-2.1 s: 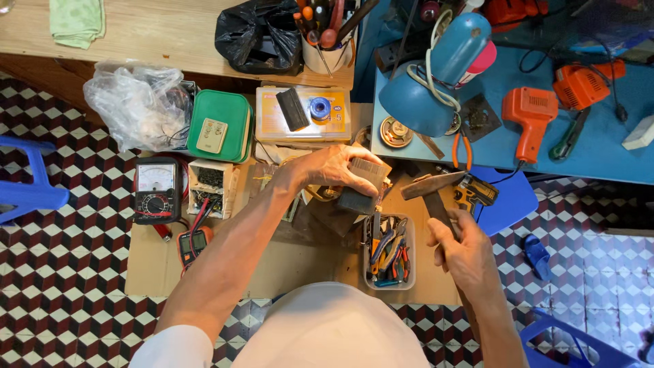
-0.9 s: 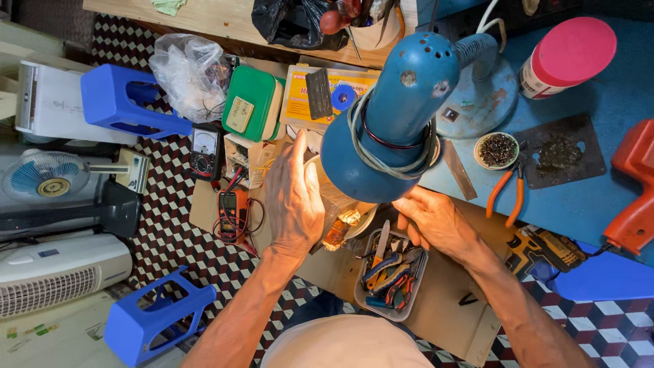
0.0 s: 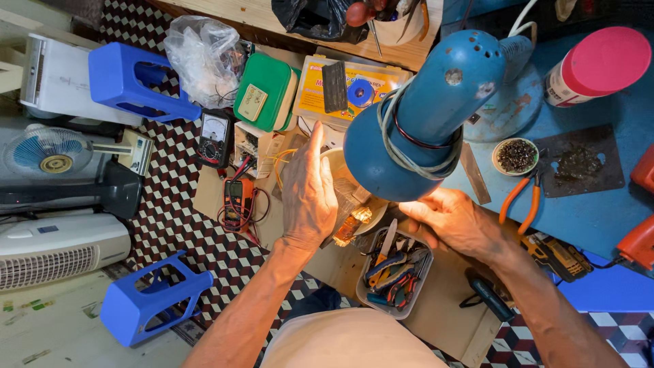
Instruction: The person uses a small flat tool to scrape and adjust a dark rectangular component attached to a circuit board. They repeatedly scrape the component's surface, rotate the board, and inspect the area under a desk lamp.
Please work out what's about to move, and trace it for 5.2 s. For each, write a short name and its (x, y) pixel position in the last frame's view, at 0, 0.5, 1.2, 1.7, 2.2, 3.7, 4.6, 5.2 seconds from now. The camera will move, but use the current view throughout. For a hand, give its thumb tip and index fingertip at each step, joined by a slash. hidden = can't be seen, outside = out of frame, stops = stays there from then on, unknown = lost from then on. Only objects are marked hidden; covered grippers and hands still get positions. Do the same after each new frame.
dark laminated transformer with yellow wires: (342, 210) (342, 211) (339, 226) (321, 236) (309, 218) (309, 218) (323, 228) (332, 222)
hammer with wooden handle: hidden hidden (432, 250) (388, 314) (407, 328) stops
thin flat metal strip: (475, 174) (475, 174) (475, 174) (475, 174) (501, 193) (219, 298) (266, 223) (265, 234)
left hand: (327, 163)/(317, 125) (327, 163)/(317, 125) (334, 163)/(322, 123) (326, 169)/(310, 124) (232, 191)/(227, 156) (278, 253)/(300, 261) (330, 232)/(351, 209) (340, 224)/(354, 197)
right hand: (407, 209)/(405, 218) (403, 207)/(404, 227) (428, 257)/(431, 248) (424, 289)/(433, 286) (526, 205)/(536, 213) (284, 325)/(311, 305) (334, 256)/(362, 246) (324, 256)/(347, 245)

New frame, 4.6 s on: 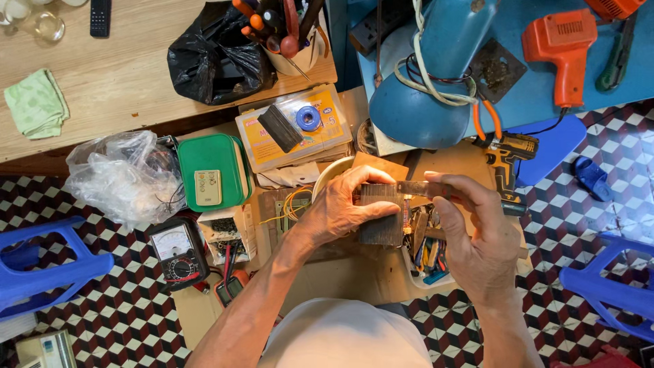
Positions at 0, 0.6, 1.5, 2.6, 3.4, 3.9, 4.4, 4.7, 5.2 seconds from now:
dark laminated transformer with yellow wires: (380, 214) (381, 205) (382, 201) (381, 199) (380, 204) stops
thin flat metal strip: (424, 189) (436, 195) (422, 222) (398, 228) (397, 216) (387, 209) (392, 204) (393, 199) (394, 195)
left hand: (393, 208)/(389, 184) (393, 198)/(382, 175) (393, 193)/(383, 171) (391, 190)/(383, 171) (393, 197)/(391, 167) (398, 202)/(398, 175) (396, 203)/(395, 177) stops
right hand: (436, 203)/(448, 180) (429, 210)/(443, 185) (414, 223)/(427, 206) (406, 230)/(412, 216) (417, 215)/(420, 200) (409, 200)/(413, 187) (425, 173)/(418, 162) (422, 174)/(416, 163) (423, 168)/(409, 162)

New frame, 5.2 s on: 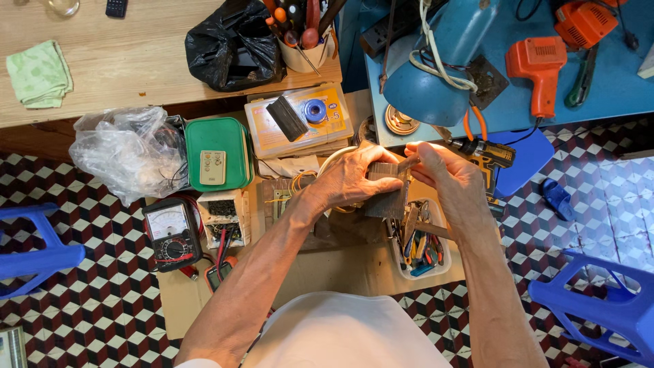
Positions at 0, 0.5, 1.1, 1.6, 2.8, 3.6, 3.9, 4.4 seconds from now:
left hand: (399, 187)/(396, 166) (400, 186)/(396, 166) (407, 175)/(404, 158) (404, 177)/(400, 160) (409, 203)/(399, 158) (411, 203)/(400, 138) (411, 197)/(405, 142) (408, 204)/(393, 144)
right hand: (427, 149)/(411, 149) (421, 156)/(409, 151) (416, 156)/(407, 151) (414, 159)/(403, 153) (415, 165)/(408, 152) (397, 164)/(400, 148) (414, 163)/(401, 153) (442, 131)/(448, 129)

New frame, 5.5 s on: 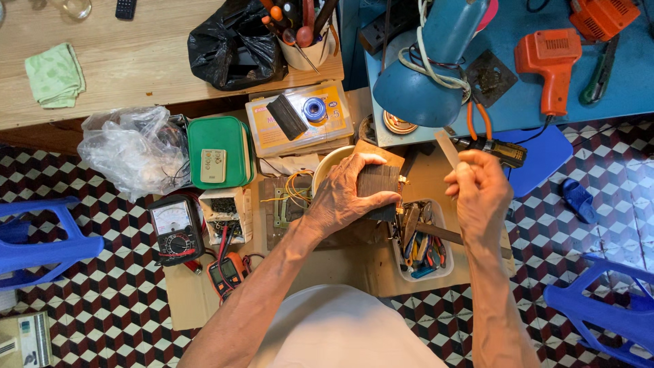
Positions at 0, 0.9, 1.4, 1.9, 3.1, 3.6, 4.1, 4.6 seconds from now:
thin flat metal strip: (449, 150) (430, 189) (434, 188) (425, 187) (420, 189) stops
left hand: (397, 201)/(381, 162) (393, 188)/(383, 164) (389, 175)/(388, 167) (387, 184)/(389, 167) (384, 187)/(386, 169) stops
right hand: (462, 165)/(460, 156) (442, 191)/(440, 182) (439, 192)/(439, 184) (430, 192)/(433, 185) (423, 194)/(427, 188) stops

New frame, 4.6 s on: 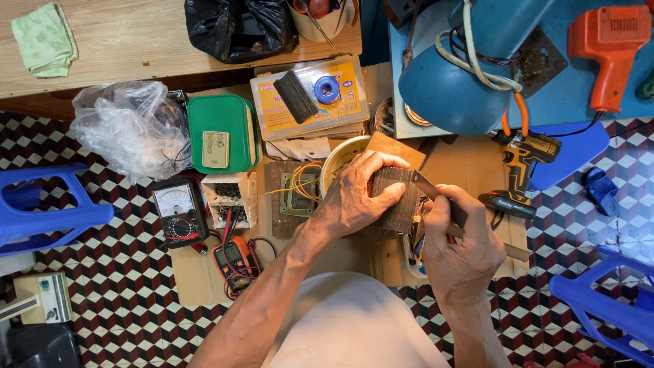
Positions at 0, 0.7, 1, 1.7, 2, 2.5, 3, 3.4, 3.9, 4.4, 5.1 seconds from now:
hammer with wooden handle: (470, 237) (470, 237) (470, 237) (470, 237) (470, 237) (470, 237) (470, 237) (470, 237) (469, 234) (483, 233) (441, 271)
thin flat metal strip: (438, 198) (437, 198) (437, 199) (424, 206) (412, 184) (411, 178) hidden hidden hidden hidden hidden
left hand: (399, 188)/(400, 165) (400, 189)/(402, 165) (401, 189)/(402, 165) (401, 188)/(400, 161) (400, 187)/(397, 155) (402, 188)/(410, 166) (400, 190)/(414, 165) (398, 201)/(410, 156) (393, 186)/(402, 161) (390, 188)/(399, 164) (389, 190)/(399, 166)
right hand: (441, 201)/(446, 192) (438, 200)/(444, 191) (440, 203)/(444, 191) (422, 210)/(430, 202) (417, 192)/(423, 186) (441, 167)/(439, 159) (417, 169)/(419, 157) (410, 169)/(419, 159) (449, 237)/(455, 214) (474, 237)/(478, 223) (440, 216)/(446, 188)

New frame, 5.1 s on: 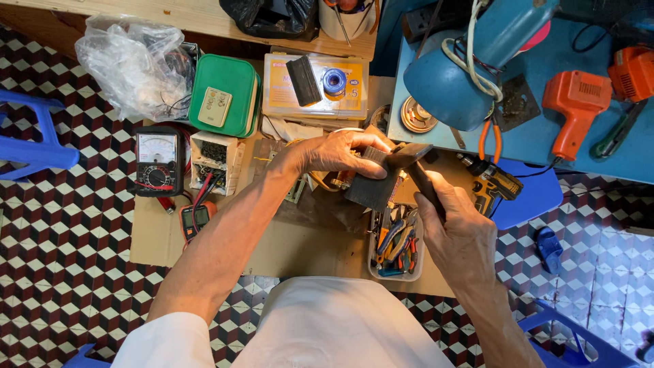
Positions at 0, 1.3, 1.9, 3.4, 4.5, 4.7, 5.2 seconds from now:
hammer with wooden handle: (426, 187) (430, 246) (446, 226) stops
thin flat metal strip: (458, 137) (458, 137) hidden (437, 176) (407, 189) (418, 203) (429, 183)
right hand: (418, 197)/(428, 172) (416, 247)/(424, 232) (456, 132)/(462, 136) (444, 188)/(456, 179) (396, 180)/(406, 169) (406, 185)/(410, 174) (425, 172)/(433, 156)

